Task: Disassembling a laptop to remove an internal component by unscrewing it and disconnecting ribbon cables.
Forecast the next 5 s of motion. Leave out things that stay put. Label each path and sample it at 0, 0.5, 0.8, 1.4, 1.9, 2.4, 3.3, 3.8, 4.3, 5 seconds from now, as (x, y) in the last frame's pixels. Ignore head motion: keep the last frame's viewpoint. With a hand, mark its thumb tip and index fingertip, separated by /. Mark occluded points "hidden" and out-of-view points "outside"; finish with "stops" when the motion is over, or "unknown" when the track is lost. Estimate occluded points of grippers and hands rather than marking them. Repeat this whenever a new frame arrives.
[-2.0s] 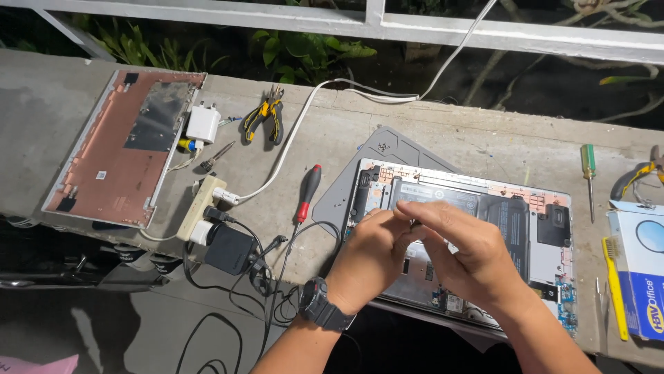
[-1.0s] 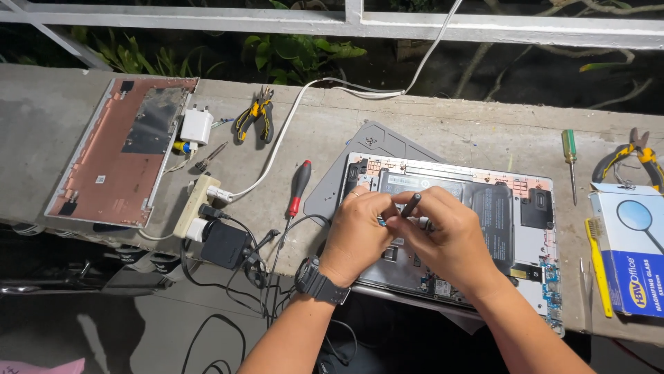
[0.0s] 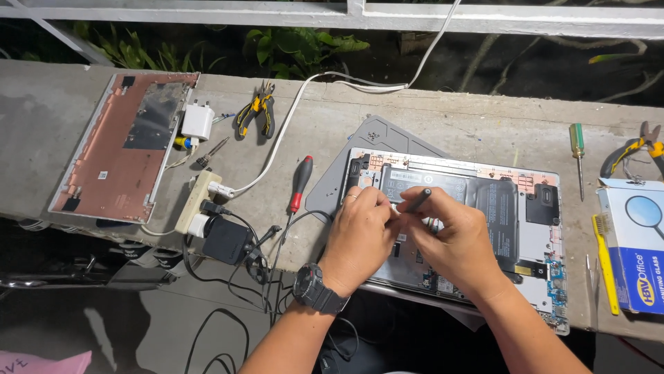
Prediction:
black precision screwdriver: (415, 203) (419, 200) (425, 201) (454, 205) (454, 208) (461, 208) (440, 211) stops
right hand: (405, 216)/(401, 204) (408, 215)/(405, 198) (416, 213)/(412, 197) (430, 215)/(435, 194) (431, 216)/(437, 197) (436, 217)/(442, 198) (425, 222)/(422, 207) stops

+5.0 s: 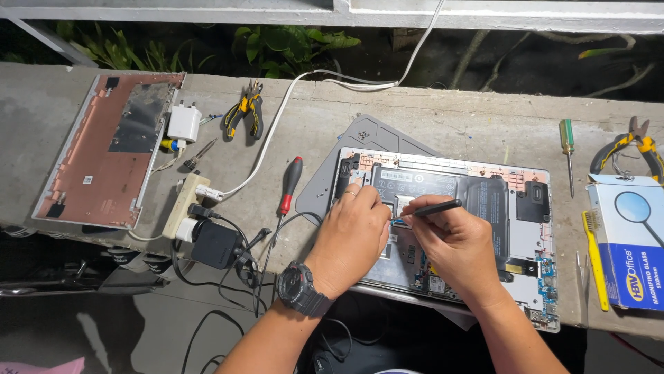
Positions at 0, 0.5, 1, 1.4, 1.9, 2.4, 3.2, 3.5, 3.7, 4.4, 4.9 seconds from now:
black precision screwdriver: (428, 210) (431, 210) (450, 212) (450, 215) (421, 210) (357, 209) (343, 212) (335, 205) (328, 217) (322, 215) (321, 218)
left hand: (384, 222)/(384, 223) (385, 220)/(380, 222) (344, 176)/(339, 185) (324, 170)/(322, 178) (339, 201)/(345, 194) (335, 228)/(337, 230) (297, 223)/(312, 206) (333, 218)/(335, 217) (339, 218)/(344, 207) (350, 219)/(322, 220) (350, 220)/(338, 223)
right hand: (412, 222)/(409, 206) (414, 221)/(411, 206) (423, 221)/(429, 208) (423, 225)/(427, 212) (399, 227)/(443, 165) (355, 224)/(359, 181) (337, 227)/(329, 191) (327, 206)/(324, 197) (330, 204)/(320, 189) (335, 214)/(307, 193) (334, 207)/(304, 207)

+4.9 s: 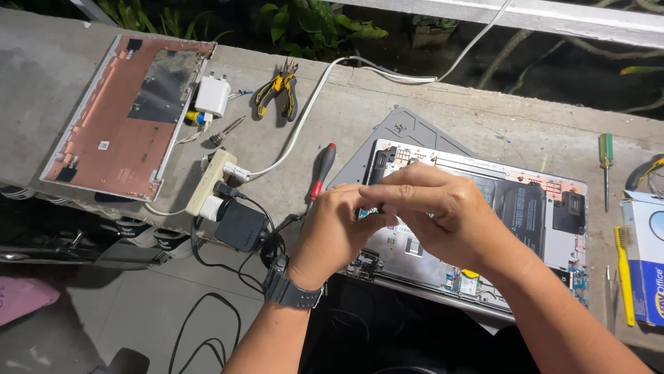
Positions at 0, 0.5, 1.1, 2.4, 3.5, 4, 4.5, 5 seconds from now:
black precision screwdriver: (381, 209) (387, 202) (390, 207) (426, 192) (459, 201) (430, 214) (407, 237) (410, 245)
left hand: (398, 214)/(379, 216) (383, 211)/(379, 214) (374, 220)/(367, 225) (373, 216)/(371, 220) (355, 155)/(359, 156) (350, 251)/(354, 247) (363, 275)/(354, 275) (358, 274)/(350, 283)
right hand: (395, 198)/(364, 196) (389, 211)/(367, 186) (380, 216)/(381, 211) (407, 207)/(409, 184) (429, 214)/(460, 161) (414, 233)/(450, 179) (397, 249)/(418, 212) (402, 256)/(421, 219)

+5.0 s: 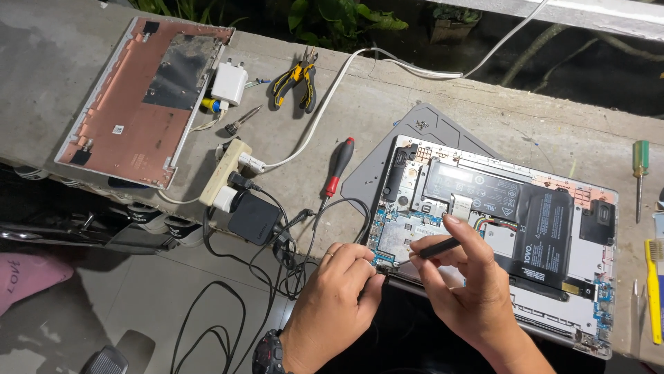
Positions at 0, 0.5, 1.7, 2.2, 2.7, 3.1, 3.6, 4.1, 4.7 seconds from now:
black precision screwdriver: (434, 249) (425, 255) (411, 263) (413, 265) (416, 267) (419, 268) (417, 267) (414, 258) (421, 256)
left hand: (376, 276)/(367, 285) (378, 274)/(369, 284) (377, 276)/(369, 279) (410, 283)/(417, 257) (421, 273)/(388, 271) (405, 264)/(409, 270) (422, 271)/(406, 258) (424, 274)/(390, 268) (388, 273)/(390, 273)
right hand: (423, 260)/(448, 223) (414, 266)/(435, 234) (403, 271)/(414, 245) (405, 278)/(402, 263) (422, 276)/(399, 256) (430, 265)/(412, 249) (432, 269)/(404, 248) (399, 272)/(400, 256) (409, 270)/(409, 254)

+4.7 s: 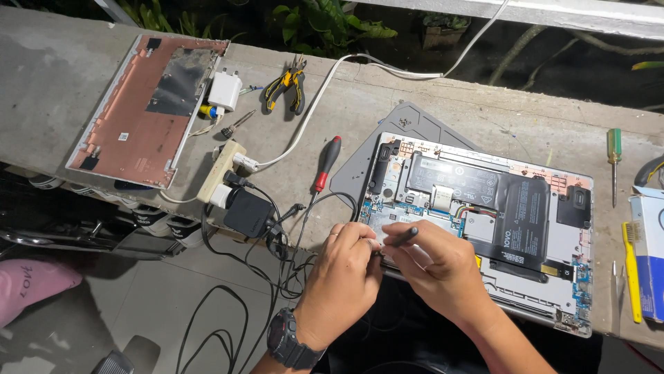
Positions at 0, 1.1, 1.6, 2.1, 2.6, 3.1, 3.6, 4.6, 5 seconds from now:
black precision screwdriver: (398, 238) (416, 225) (429, 224) (452, 222) (509, 242) (521, 253) (503, 255) (481, 259) (486, 261)
left hand: (371, 258)/(373, 258) (371, 257)/(368, 257) (377, 251)/(373, 250) (348, 151)/(360, 156) (379, 150)/(372, 157) (431, 242)/(445, 236) (455, 260)/(465, 254) (476, 258)/(464, 263) (469, 262)/(482, 256)
right hand: (388, 252)/(387, 237) (404, 246)/(402, 221) (415, 244)/(414, 219) (437, 237)/(436, 212) (478, 262)/(545, 206) (490, 266)/(562, 231) (481, 263)/(534, 238) (491, 268)/(483, 246) (503, 261)/(500, 238)

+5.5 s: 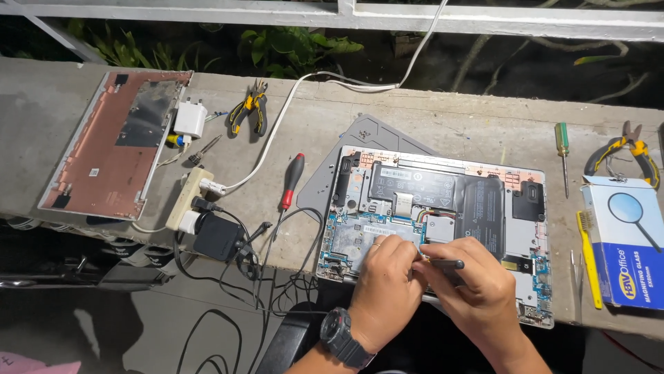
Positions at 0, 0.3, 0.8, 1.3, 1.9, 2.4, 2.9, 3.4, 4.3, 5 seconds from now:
black precision screwdriver: (444, 264) (445, 266) (444, 262) (444, 254) (447, 257) (454, 258) (527, 255) (594, 245) (576, 234) (576, 234)
left hand: (414, 268)/(407, 273) (405, 266)/(414, 266) (410, 271)/(410, 268) (411, 268)/(409, 268) (415, 267)/(412, 267) (415, 268)/(417, 265) (421, 265)/(418, 267) (424, 255)/(416, 262) (372, 199)/(370, 203) (322, 169)/(332, 173)
right hand: (421, 265)/(426, 253) (423, 271)/(429, 244) (425, 268)/(429, 250) (429, 265)/(431, 247) (430, 263)/(430, 248) (434, 259)/(437, 245) (480, 259)/(496, 239) (574, 278)/(576, 253) (559, 269)/(564, 252) (501, 263)/(500, 252)

